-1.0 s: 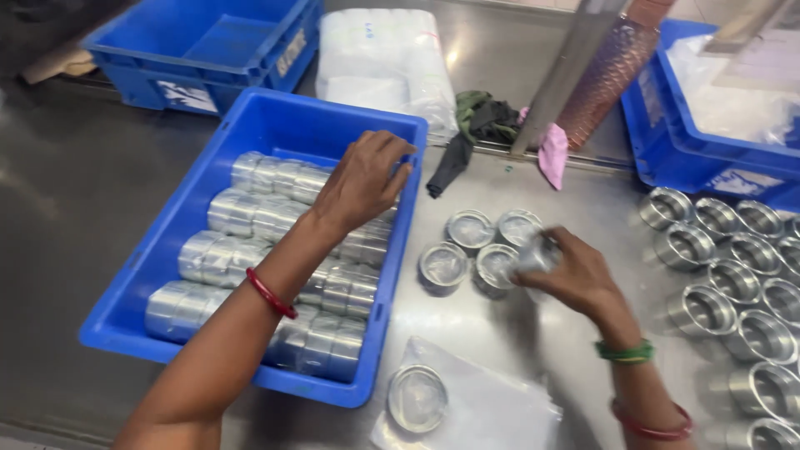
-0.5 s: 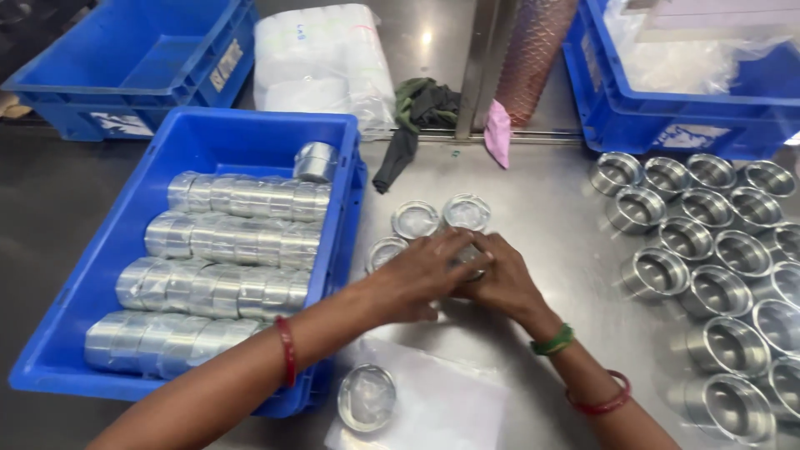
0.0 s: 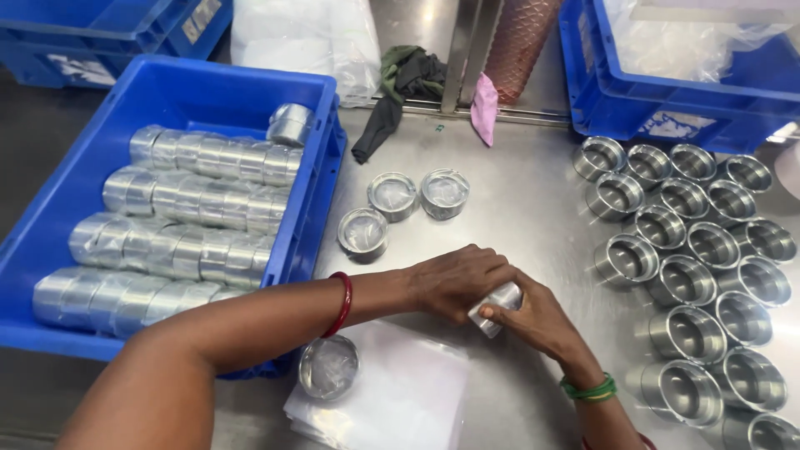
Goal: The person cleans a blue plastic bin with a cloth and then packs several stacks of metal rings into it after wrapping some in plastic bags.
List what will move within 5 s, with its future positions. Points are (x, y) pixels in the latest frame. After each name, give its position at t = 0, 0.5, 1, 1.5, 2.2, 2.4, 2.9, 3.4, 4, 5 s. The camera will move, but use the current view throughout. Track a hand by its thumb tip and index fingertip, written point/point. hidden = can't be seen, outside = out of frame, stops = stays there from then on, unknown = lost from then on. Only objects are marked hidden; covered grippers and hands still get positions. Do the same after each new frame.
plastic-wrapped metal ring: (499, 307) (298, 120) (275, 113) (258, 120) (273, 130) stops
plastic-wrapped metal ring: (485, 309) (291, 119) (268, 111) (247, 118) (255, 127) stops
plastic-wrapped metal ring: (362, 235) (362, 235) (362, 235) (362, 235) (382, 252) (402, 276) (491, 316) (308, 120) (228, 110) (181, 118)
plastic-wrapped metal ring: (444, 194) (444, 194) (444, 194) (444, 194) (454, 234) (485, 285) (495, 316) (330, 128) (245, 112) (200, 116)
left hand: (479, 319)/(508, 286) (285, 133)/(289, 98) (248, 126)/(254, 89) (256, 136)/(246, 101) (375, 274)/(393, 216) (386, 299)/(401, 245) (488, 350)/(493, 270) (347, 150)/(296, 101) (253, 107)/(208, 107) (188, 200)/(181, 181)
right hand: (483, 310)/(495, 281) (526, 272)/(521, 266) (524, 278)/(524, 279) (481, 282)/(484, 278) (427, 257)/(446, 225) (456, 292)/(475, 262) (514, 286)/(504, 251) (530, 270)/(508, 254) (557, 290)/(545, 280) (506, 252)/(497, 250)

